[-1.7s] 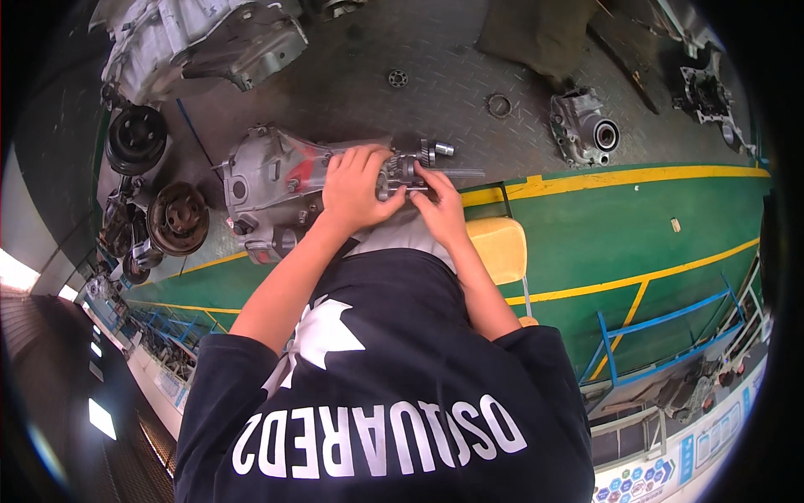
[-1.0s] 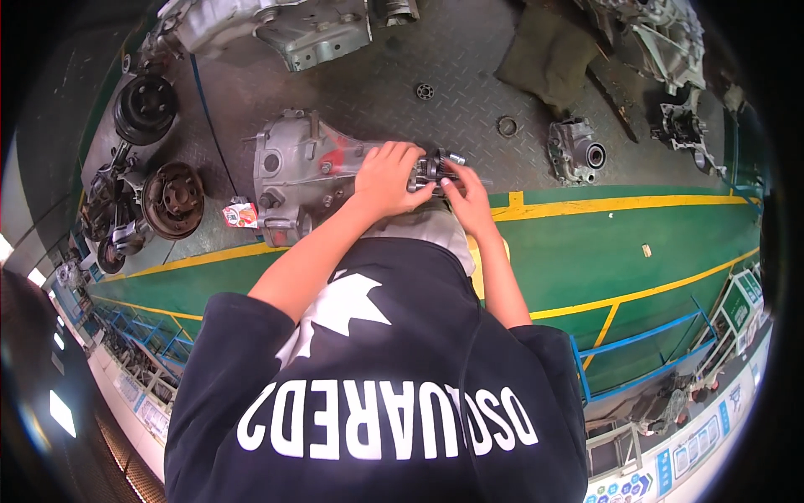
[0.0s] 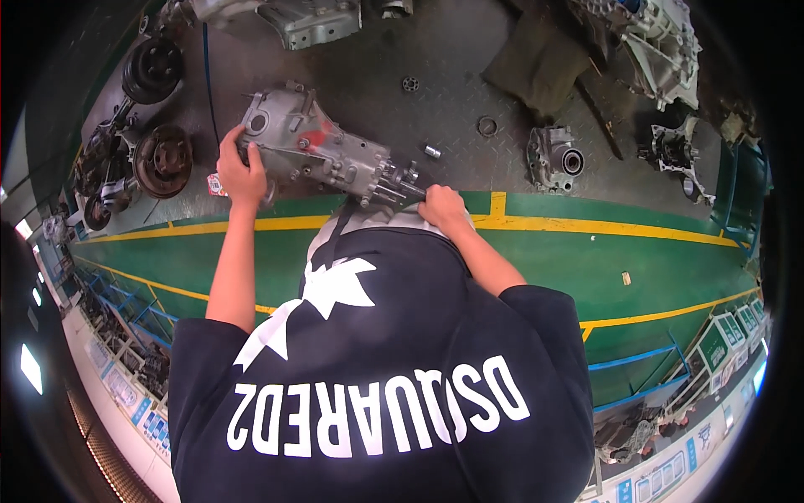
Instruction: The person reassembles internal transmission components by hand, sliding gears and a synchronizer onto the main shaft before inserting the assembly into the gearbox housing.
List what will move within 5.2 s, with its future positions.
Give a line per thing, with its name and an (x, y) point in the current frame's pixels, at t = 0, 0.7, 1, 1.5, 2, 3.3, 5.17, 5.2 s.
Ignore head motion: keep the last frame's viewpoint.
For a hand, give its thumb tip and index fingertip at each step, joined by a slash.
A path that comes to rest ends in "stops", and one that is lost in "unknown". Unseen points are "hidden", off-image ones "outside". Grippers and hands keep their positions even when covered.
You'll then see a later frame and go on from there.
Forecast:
grey gearbox housing with red mark and protruding shaft: (320, 151) (314, 154) (319, 151) (323, 148) (309, 148) (330, 113) (343, 127) (344, 126)
left hand: (254, 143)/(243, 128) (249, 153)/(243, 137) (254, 148)/(249, 132) (263, 149)/(252, 130) (363, 182)/(378, 126) (358, 152)/(370, 97) (425, 134)/(439, 142) (426, 134)/(440, 142)
right hand: (428, 204)/(432, 202) (427, 210)/(430, 207) (423, 212)/(428, 208) (431, 193)/(436, 185) (430, 174)/(437, 163) (429, 139)/(438, 132) (406, 107)/(434, 106) (410, 106)/(438, 105)

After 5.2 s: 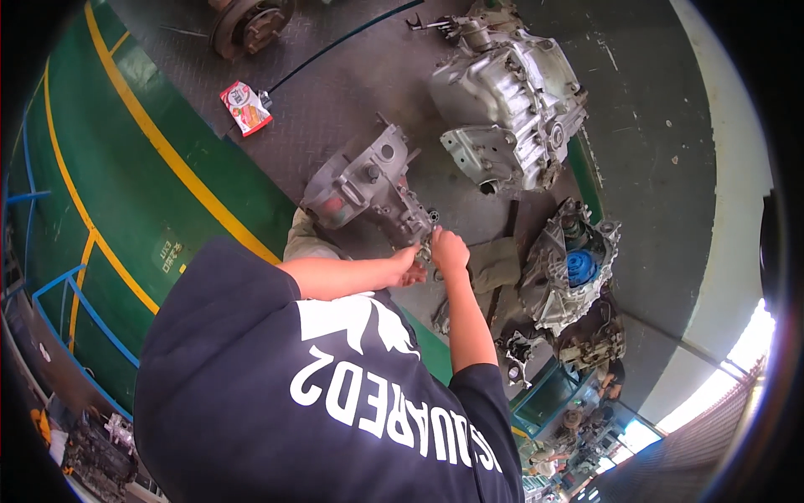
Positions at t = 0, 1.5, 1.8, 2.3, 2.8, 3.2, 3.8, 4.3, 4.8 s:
grey gearbox housing with red mark and protruding shaft: (376, 191) (384, 193) (383, 195) (382, 193) (380, 179) (377, 173) (378, 169) (381, 170) (385, 171)
left hand: (421, 252)/(424, 264) (368, 163)/(358, 146) (374, 173)/(361, 151) (369, 175)/(371, 151) (422, 235)/(430, 233) (429, 225)/(440, 229) (418, 213)/(428, 215) (423, 233)/(433, 237) (425, 228)/(435, 227)
right hand: (432, 231)/(441, 243) (436, 217)/(437, 231) (439, 227)/(443, 242) (435, 232)/(436, 252) (404, 243)/(409, 248) (401, 240)/(413, 240) (393, 228)/(388, 236) (400, 243)/(399, 252) (404, 243)/(400, 252)

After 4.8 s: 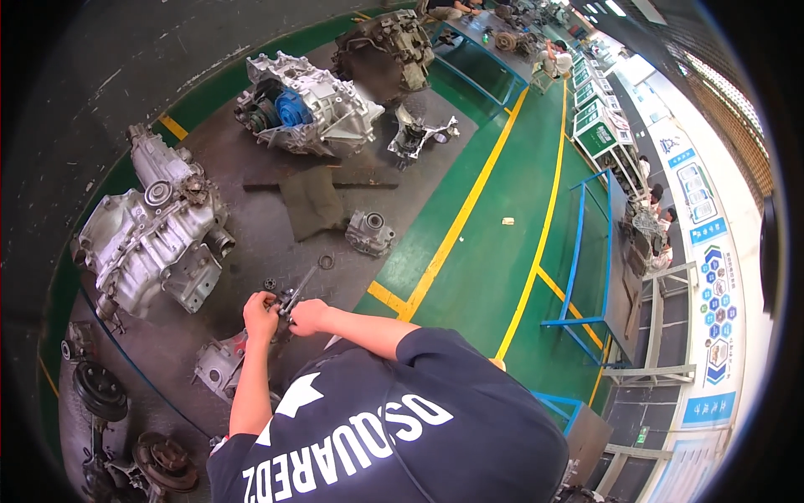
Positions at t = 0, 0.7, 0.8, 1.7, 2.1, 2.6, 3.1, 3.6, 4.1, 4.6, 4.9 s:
grey gearbox housing with red mark and protruding shaft: (235, 358) (241, 365) (241, 364) (240, 360) (255, 337) (248, 349) (244, 363) stops
right hand: (293, 325)/(304, 323) (291, 323)/(303, 322) (291, 325)/(303, 318) (291, 316)/(302, 317) (299, 320)/(296, 308) (306, 321)/(309, 317) stops

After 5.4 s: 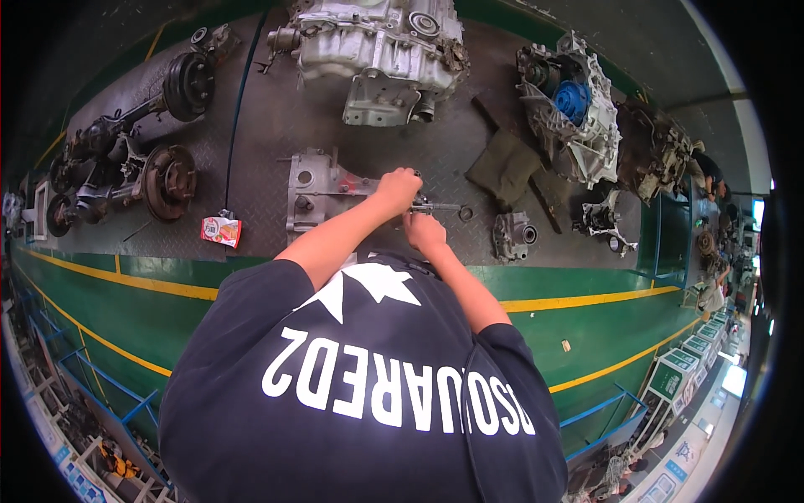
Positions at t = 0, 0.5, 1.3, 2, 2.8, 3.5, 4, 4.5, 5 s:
grey gearbox housing with red mark and protruding shaft: (334, 195) (335, 195) (336, 194) (347, 204) (352, 203) (354, 207) (356, 207) (359, 203) (353, 206)
left hand: (411, 196)/(412, 188) (410, 194)/(410, 189) (410, 195)/(409, 191) (350, 183)/(351, 178) (397, 250)/(390, 250) (370, 229)/(377, 229) (385, 228)/(392, 234) (391, 251)/(393, 256) (383, 225)/(394, 227)
right hand: (403, 218)/(414, 223) (399, 218)/(411, 222) (405, 220)/(411, 218) (406, 218)/(413, 230) (410, 217)/(411, 232) (411, 221)/(427, 225) (417, 222)/(431, 225) (420, 217)/(433, 222) (381, 179)/(376, 180)

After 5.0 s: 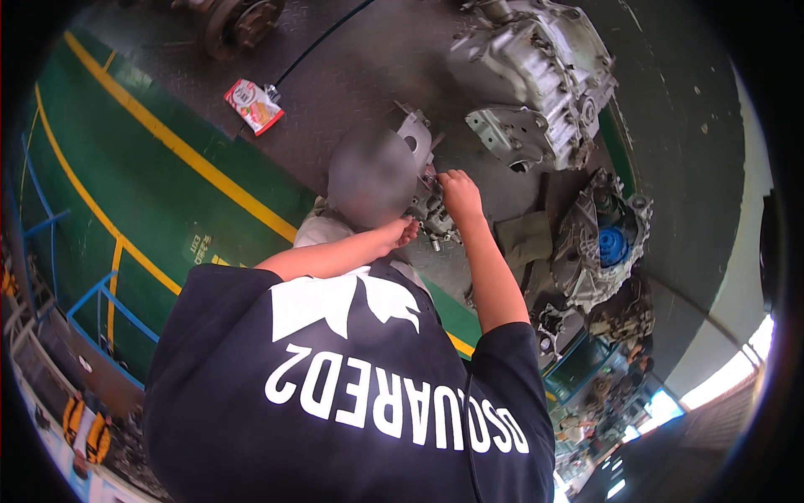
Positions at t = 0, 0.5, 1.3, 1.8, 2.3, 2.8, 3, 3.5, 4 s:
grey gearbox housing with red mark and protruding shaft: (400, 182) (395, 177) (392, 168) (395, 170) (394, 173) (400, 180) (396, 183) (410, 185) (411, 183)
left hand: (411, 217)/(418, 225) (408, 217)/(397, 219) (400, 206)/(401, 207) (398, 203)/(406, 211) (396, 209)/(407, 217) (407, 209)/(412, 221) (405, 213)/(413, 224) (414, 216)/(421, 226) (415, 217)/(420, 228)
right hand: (446, 184)/(440, 179) (438, 179)/(440, 177) (431, 168)/(439, 169) (436, 170)/(435, 172) (436, 171)/(443, 176) (439, 174)/(443, 182) stops

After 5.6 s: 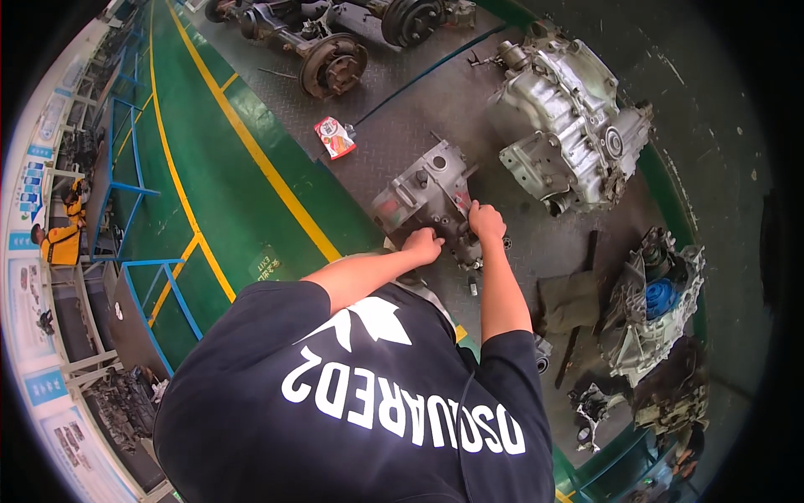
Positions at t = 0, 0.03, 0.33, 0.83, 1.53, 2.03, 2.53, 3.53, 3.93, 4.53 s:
grey gearbox housing with red mark and protruding shaft: (437, 201) (436, 202) (441, 202) (445, 210) (453, 211) (455, 211) (453, 211) stops
left hand: (443, 240)/(432, 242) (441, 241)/(429, 239) (445, 244)/(440, 238) (449, 238)/(447, 250) (455, 241)/(460, 252) (456, 244)/(459, 254) stops

